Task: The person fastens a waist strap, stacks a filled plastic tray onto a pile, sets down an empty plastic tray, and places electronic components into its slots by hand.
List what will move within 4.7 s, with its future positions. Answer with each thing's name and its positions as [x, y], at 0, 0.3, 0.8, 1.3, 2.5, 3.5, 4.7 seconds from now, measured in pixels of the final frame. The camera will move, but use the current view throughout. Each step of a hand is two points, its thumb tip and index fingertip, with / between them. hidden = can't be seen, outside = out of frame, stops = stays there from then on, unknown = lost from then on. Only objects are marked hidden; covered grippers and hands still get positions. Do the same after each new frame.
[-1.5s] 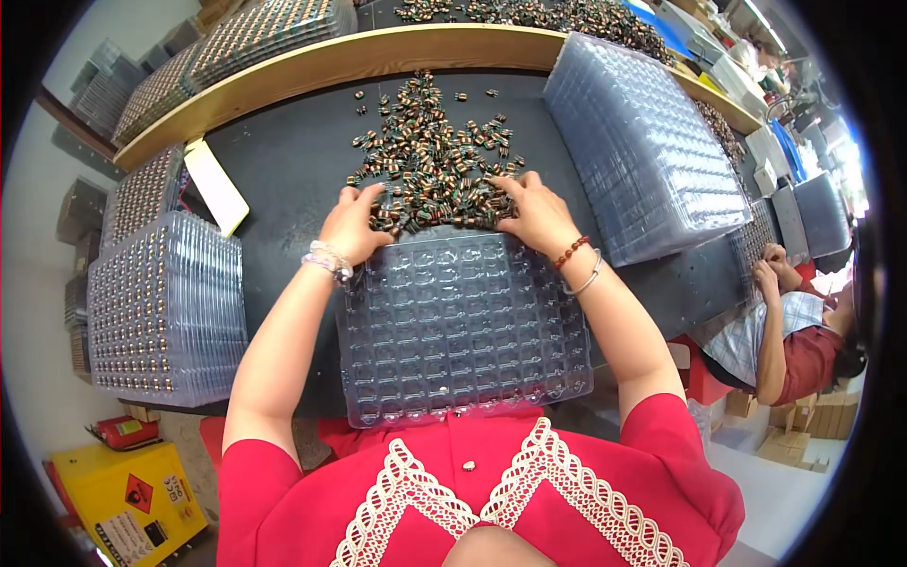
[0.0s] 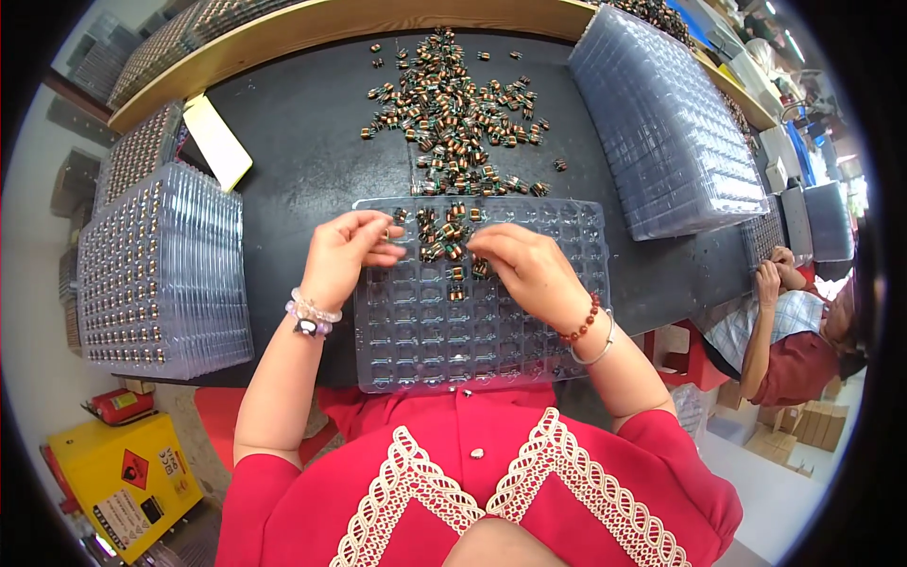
left hand: [380, 220]/[392, 221] [352, 194]/[378, 201] [382, 218]/[383, 209] [380, 223]/[379, 218] [423, 241]/[428, 224] [409, 242]/[409, 233] [373, 227]/[383, 205]
right hand: [489, 258]/[473, 242] [460, 211]/[457, 202] [495, 220]/[492, 207] [508, 213]/[510, 205] [507, 230]/[507, 225] [470, 251]/[464, 242] [497, 259]/[493, 249]

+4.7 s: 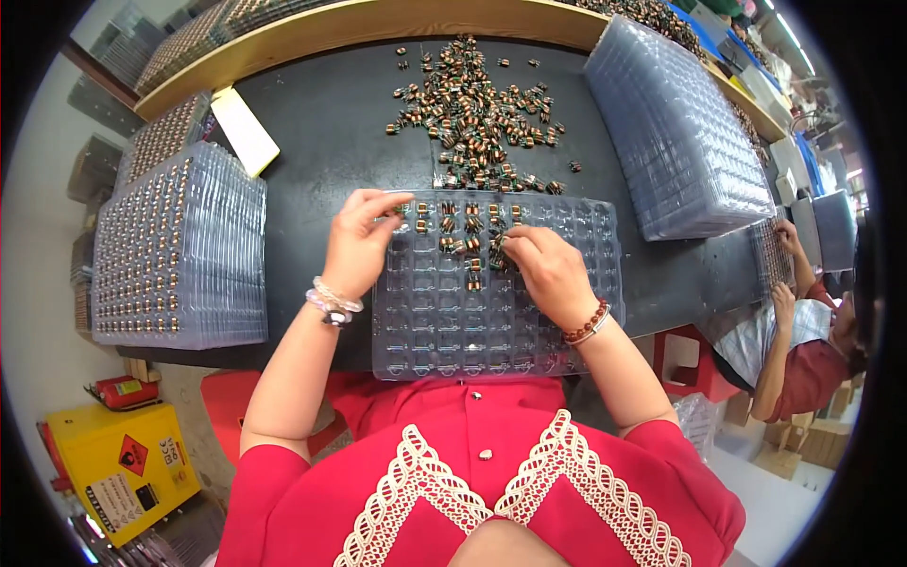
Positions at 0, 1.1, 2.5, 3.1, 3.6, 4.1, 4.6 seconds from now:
left hand: [396, 221]/[407, 200] [451, 270]/[462, 252] [388, 219]/[393, 212] [387, 218]/[389, 210] [372, 223]/[372, 217] [397, 248]/[394, 240] [399, 257]/[395, 251]
right hand: [514, 257]/[510, 246] [501, 289]/[488, 271] unknown

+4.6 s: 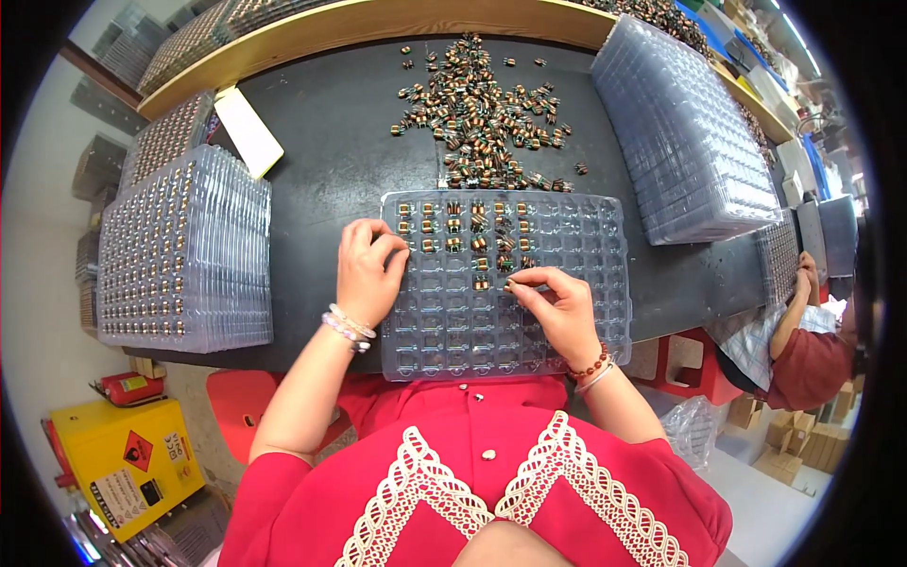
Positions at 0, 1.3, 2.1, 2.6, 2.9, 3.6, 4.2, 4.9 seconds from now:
left hand: [403, 255]/[400, 250] [431, 260]/[428, 250] [456, 234]/[450, 230] [450, 219]/[447, 201] [449, 222]/[452, 211] [449, 219]/[455, 206] [450, 239]/[451, 230] [460, 252]/[454, 244]
right hand: [517, 289]/[516, 278] [485, 254]/[481, 236] [513, 203]/[505, 210] [477, 215]/[479, 207] [482, 220]/[486, 219] [476, 208]/[479, 206] [487, 241]/[487, 232] [488, 230]/[486, 221]

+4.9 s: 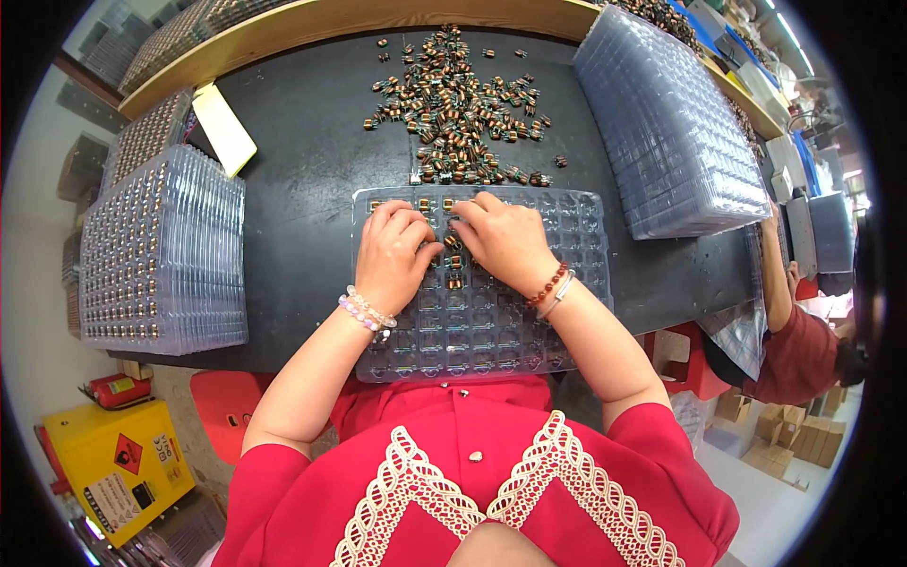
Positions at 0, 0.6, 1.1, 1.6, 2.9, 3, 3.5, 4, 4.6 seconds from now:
left hand: [434, 247]/[428, 239] [431, 244]/[433, 234] [449, 248]/[446, 240] [454, 273]/[460, 262] [446, 266]/[443, 260] [458, 261]/[457, 250] [467, 254]/[484, 237] [402, 223]/[410, 212] [431, 269]/[429, 261]
right hand: [463, 224]/[462, 215] [452, 217]/[467, 214] [478, 230]/[485, 224] [481, 264]/[485, 255] [484, 274]/[489, 267] [488, 271]/[492, 265] [497, 267]/[504, 252] [513, 228]/[515, 204] [505, 253]/[501, 242]

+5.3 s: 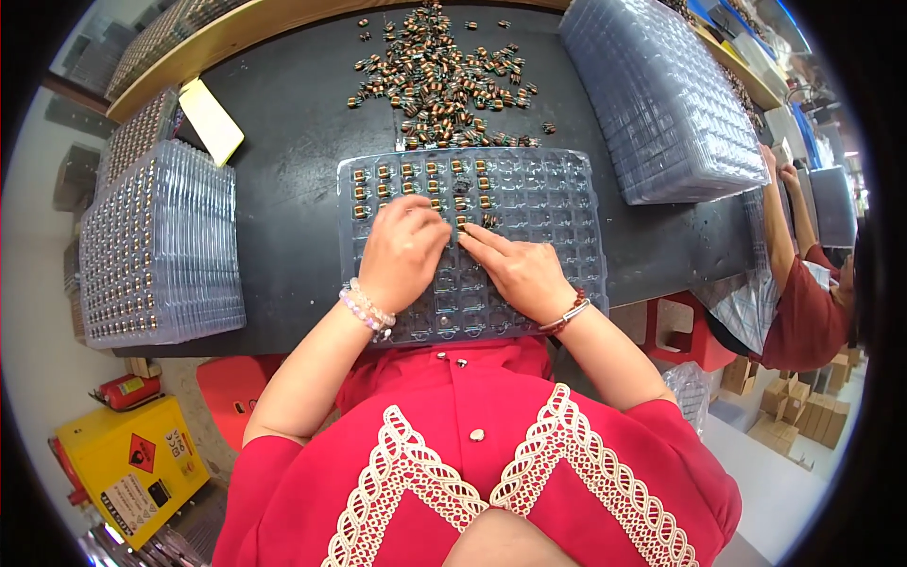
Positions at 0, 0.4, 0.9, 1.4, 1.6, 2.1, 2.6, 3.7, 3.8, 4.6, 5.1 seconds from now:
small copper coil component: hidden hidden hidden hidden hidden hidden hidden [538, 207] [539, 208] [525, 232] [487, 239]
left hand: [442, 236]/[446, 227] [455, 189]/[454, 173] [444, 177]/[449, 160] [413, 186]/[414, 172] [408, 192]/[408, 178] [380, 226]/[378, 215] [389, 238]/[386, 233] [478, 232]/[480, 220] [481, 231]/[484, 218] [485, 220]/[479, 212] [484, 224]/[488, 219]
right hand: [490, 262]/[469, 241] [483, 233]/[473, 219] [456, 176]/[454, 164] [457, 186]/[466, 180] [468, 175]/[475, 176] [471, 183]/[474, 181] [466, 206]/[470, 201] [548, 204]/[528, 189] [551, 206]/[530, 192] [530, 238]/[524, 222] [492, 247]/[498, 243]

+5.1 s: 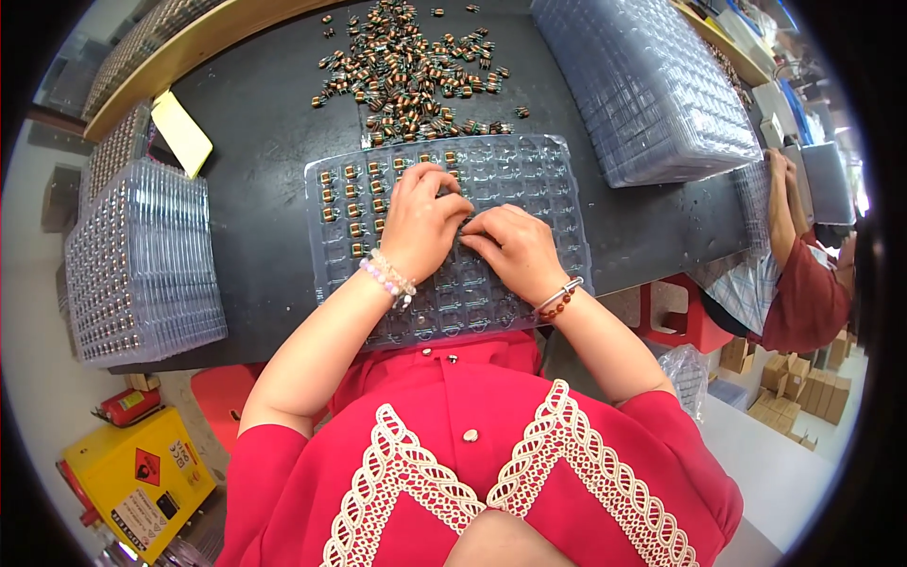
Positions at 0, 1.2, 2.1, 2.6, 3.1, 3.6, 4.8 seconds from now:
handful of copper coil components: hidden [413, 73] [395, 280] stops
left hand: [459, 216]/[463, 210] [418, 94]/[406, 71] [372, 296]/[389, 259] [346, 258]/[349, 241] [332, 240]/[338, 232] [360, 276]/[362, 264] [344, 252]/[340, 243]
right hand: [469, 240]/[475, 235] [424, 101]/[408, 58] [440, 280]/[420, 259] [446, 269]/[421, 249] [451, 255]/[444, 233] [459, 258]/[458, 250] [423, 255]/[409, 241]

